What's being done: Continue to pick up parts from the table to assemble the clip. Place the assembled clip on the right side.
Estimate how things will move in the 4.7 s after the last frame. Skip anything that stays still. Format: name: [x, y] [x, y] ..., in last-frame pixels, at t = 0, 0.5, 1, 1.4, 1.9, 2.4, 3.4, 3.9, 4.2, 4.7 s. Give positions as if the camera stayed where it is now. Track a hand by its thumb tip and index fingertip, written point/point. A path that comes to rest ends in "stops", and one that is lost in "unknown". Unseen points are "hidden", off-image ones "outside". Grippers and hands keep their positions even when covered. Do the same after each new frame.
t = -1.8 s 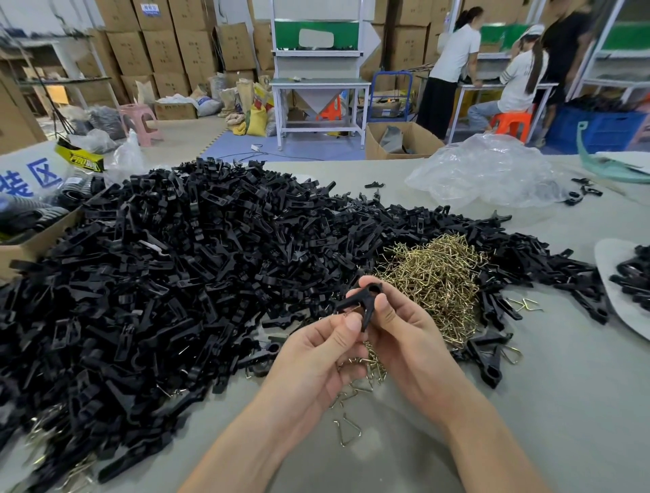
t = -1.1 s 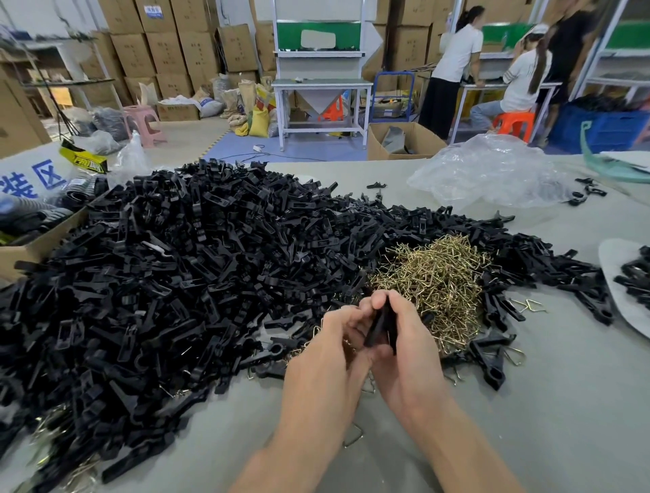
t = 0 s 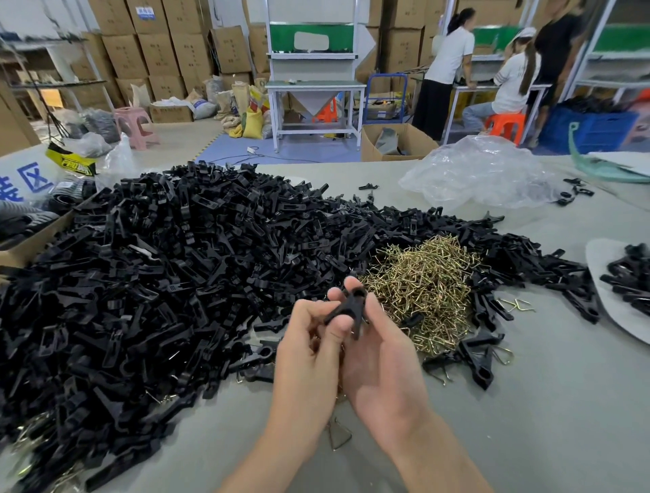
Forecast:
black plastic spring clip: [350, 308] [357, 312] [612, 304] outside outside hidden hidden hidden hidden hidden
black plastic clip half: hidden hidden hidden hidden hidden hidden [258, 304] [298, 309] [287, 304] [315, 301]
black plastic clip half: hidden hidden hidden hidden hidden hidden [354, 305] [326, 308] [350, 315] [335, 310]
left hand: [347, 318]/[345, 318] [341, 333]/[351, 302] [594, 312]/[606, 286] [556, 346]/[556, 289] [339, 347]/[310, 317] [319, 331]/[325, 311] [270, 307]/[274, 288] [307, 313]/[315, 299] [289, 305]/[294, 279] [306, 316]/[309, 293]
right hand: [364, 298]/[338, 286] [350, 305]/[347, 287] [605, 291]/[580, 289] [619, 315]/[576, 310] [352, 323]/[349, 291] [347, 316]/[342, 292] [364, 310]/[349, 290] [324, 314]/[320, 303] [356, 294]/[358, 300] [331, 322]/[325, 288]

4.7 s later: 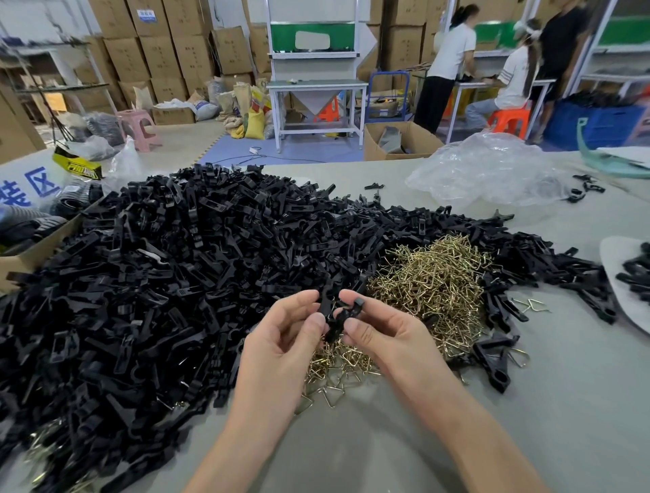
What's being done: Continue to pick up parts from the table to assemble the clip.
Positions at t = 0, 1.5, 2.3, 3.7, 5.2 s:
black plastic clip half: [327, 304] [368, 298] [360, 301] [338, 318] [343, 311]
black plastic clip half: [348, 313] [374, 307] [366, 312] [346, 331] [356, 321]
brass wire spring: hidden hidden [309, 330] [322, 335] [343, 326]
left hand: [319, 319]/[321, 296] [332, 349]/[326, 330] [300, 312]/[317, 310] [309, 317]/[325, 309] [353, 331]/[348, 303]
right hand: [345, 326]/[338, 291] [377, 302]/[370, 292] [372, 303]/[360, 289] [350, 326]/[333, 314] [359, 315]/[340, 290]

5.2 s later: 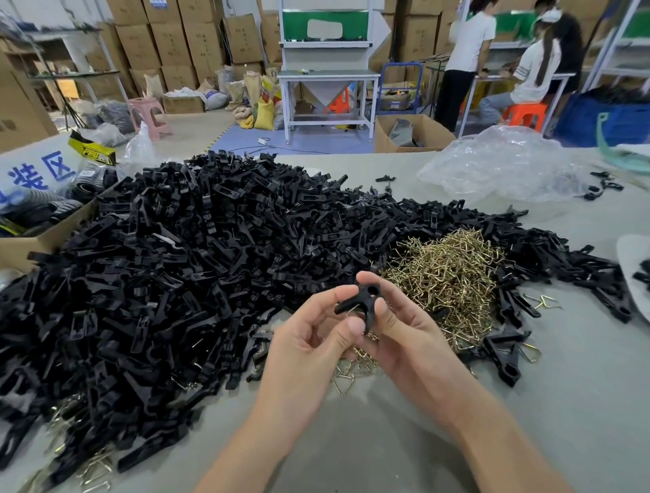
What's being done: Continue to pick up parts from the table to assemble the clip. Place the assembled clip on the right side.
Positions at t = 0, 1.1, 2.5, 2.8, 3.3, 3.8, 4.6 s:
black plastic clip half: [355, 299] [382, 322] [574, 322] hidden hidden hidden hidden
black plastic clip half: [369, 309] [391, 326] [582, 331] hidden hidden hidden hidden
left hand: [366, 318]/[362, 291] [372, 339]/[383, 331] [584, 352]/[577, 333] outside [354, 346]/[333, 314] [298, 301]/[297, 327] [259, 314]/[239, 288]
right hand: [371, 303]/[352, 279] [391, 306]/[372, 305] [603, 330]/[615, 293] outside [424, 325]/[422, 279] [365, 310]/[357, 286] [368, 315]/[351, 290]

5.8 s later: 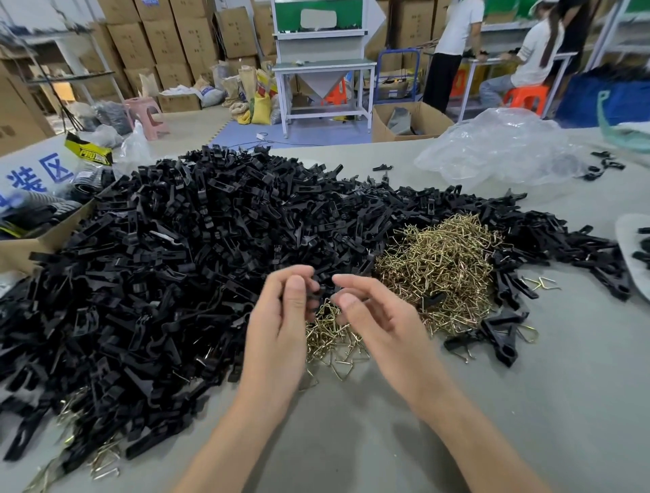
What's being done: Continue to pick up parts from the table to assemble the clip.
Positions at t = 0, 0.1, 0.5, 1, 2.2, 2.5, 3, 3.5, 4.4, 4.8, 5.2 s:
black plastic clip half: [329, 293] [332, 289] [357, 284] [395, 263] [355, 296] [361, 295] [355, 300] [354, 299] [389, 280] [385, 281] [371, 292]
black plastic clip half: hidden hidden hidden hidden [336, 295] [348, 294] [334, 284] [343, 289] [383, 271] [378, 273] [362, 284]
brass wire spring: hidden hidden hidden hidden hidden hidden hidden hidden hidden [326, 322] [329, 302]
left hand: [298, 280]/[313, 269] [316, 287]/[330, 268] [333, 286]/[330, 255] [316, 276]/[310, 261] [333, 291]/[342, 296] [350, 300]/[365, 281] [328, 288]/[337, 273] [335, 295]/[340, 277] [342, 334]/[333, 314] [334, 317]/[331, 317] [325, 300]/[326, 305]
right hand: [340, 298]/[331, 281] [336, 300]/[332, 277] [376, 276]/[361, 265] [412, 258]/[394, 259] [356, 300]/[344, 281] [360, 292]/[343, 280] [356, 301]/[341, 279] [350, 302]/[345, 278] [390, 277]/[382, 269] [386, 277]/[377, 271] [371, 288]/[364, 277]

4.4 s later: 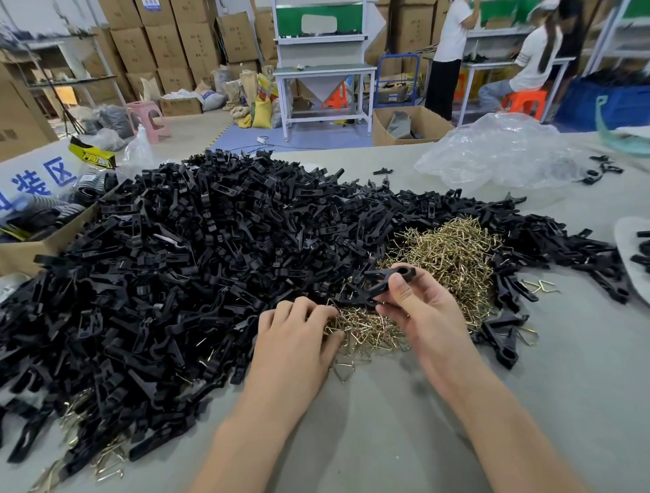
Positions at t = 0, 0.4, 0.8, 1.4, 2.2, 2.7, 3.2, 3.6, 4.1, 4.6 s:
black plastic clip half: [390, 283] [387, 284] [372, 294] [361, 302] [365, 298] [365, 294] [358, 295] [356, 296] [352, 299] [352, 302]
black plastic clip half: [384, 273] [379, 276] [364, 286] [349, 293] [352, 290] [356, 285] [355, 284] [351, 287] [349, 290] [349, 293]
brass wire spring: hidden [328, 324] [331, 304] [313, 305] [324, 296] [332, 289] [342, 294] [339, 294] stops
left hand: [343, 336]/[335, 316] [336, 320]/[332, 319] [327, 302]/[327, 307] [323, 296]/[325, 294] [320, 295]/[338, 276] [323, 292]/[333, 282] [331, 295]/[343, 292] [335, 294]/[345, 302] [338, 297]/[348, 299] [344, 303]/[360, 302]
right hand: [391, 280]/[383, 272] [387, 279]/[378, 273] [372, 291]/[365, 280] [357, 295]/[348, 283] [365, 289]/[351, 280] [367, 293]/[359, 276] [365, 301]/[362, 280] [361, 303]/[361, 283] [357, 304]/[359, 281] [356, 303]/[353, 283]

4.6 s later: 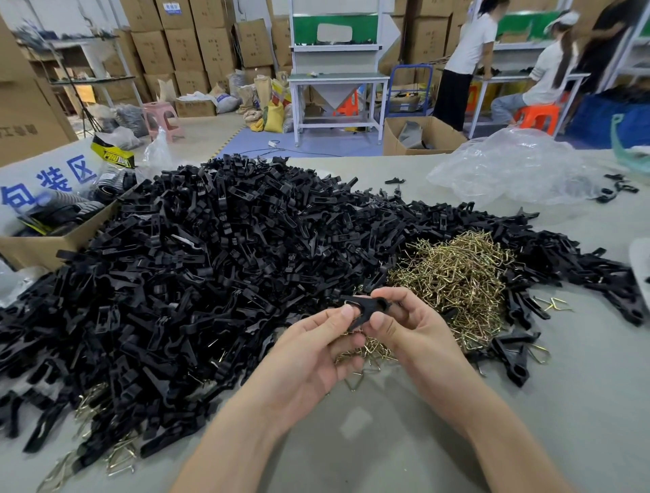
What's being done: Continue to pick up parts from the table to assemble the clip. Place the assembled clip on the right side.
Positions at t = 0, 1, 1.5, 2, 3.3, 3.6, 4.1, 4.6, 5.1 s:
black plastic clip half: [367, 312] [400, 329] [398, 334] [398, 315] hidden hidden hidden hidden hidden
black plastic clip half: [364, 303] [393, 324] [391, 324] [388, 312] hidden hidden hidden hidden hidden
black plastic clip half: hidden hidden hidden hidden hidden hidden [301, 286] [374, 303] [392, 301]
left hand: [358, 313]/[374, 312] [395, 340]/[399, 328] [384, 335]/[393, 327] [404, 337]/[398, 309] [289, 332]/[280, 310] [290, 308]/[287, 294] [297, 293]/[298, 286] [368, 319]/[366, 307] [294, 323]/[288, 308]
right hand: [372, 314]/[367, 293] [396, 309]/[391, 309] [396, 309]/[388, 305] [412, 302]/[386, 293] [386, 308]/[380, 280] [387, 312]/[372, 288] [393, 308]/[385, 284] [380, 310]/[369, 282] [392, 309]/[388, 278]

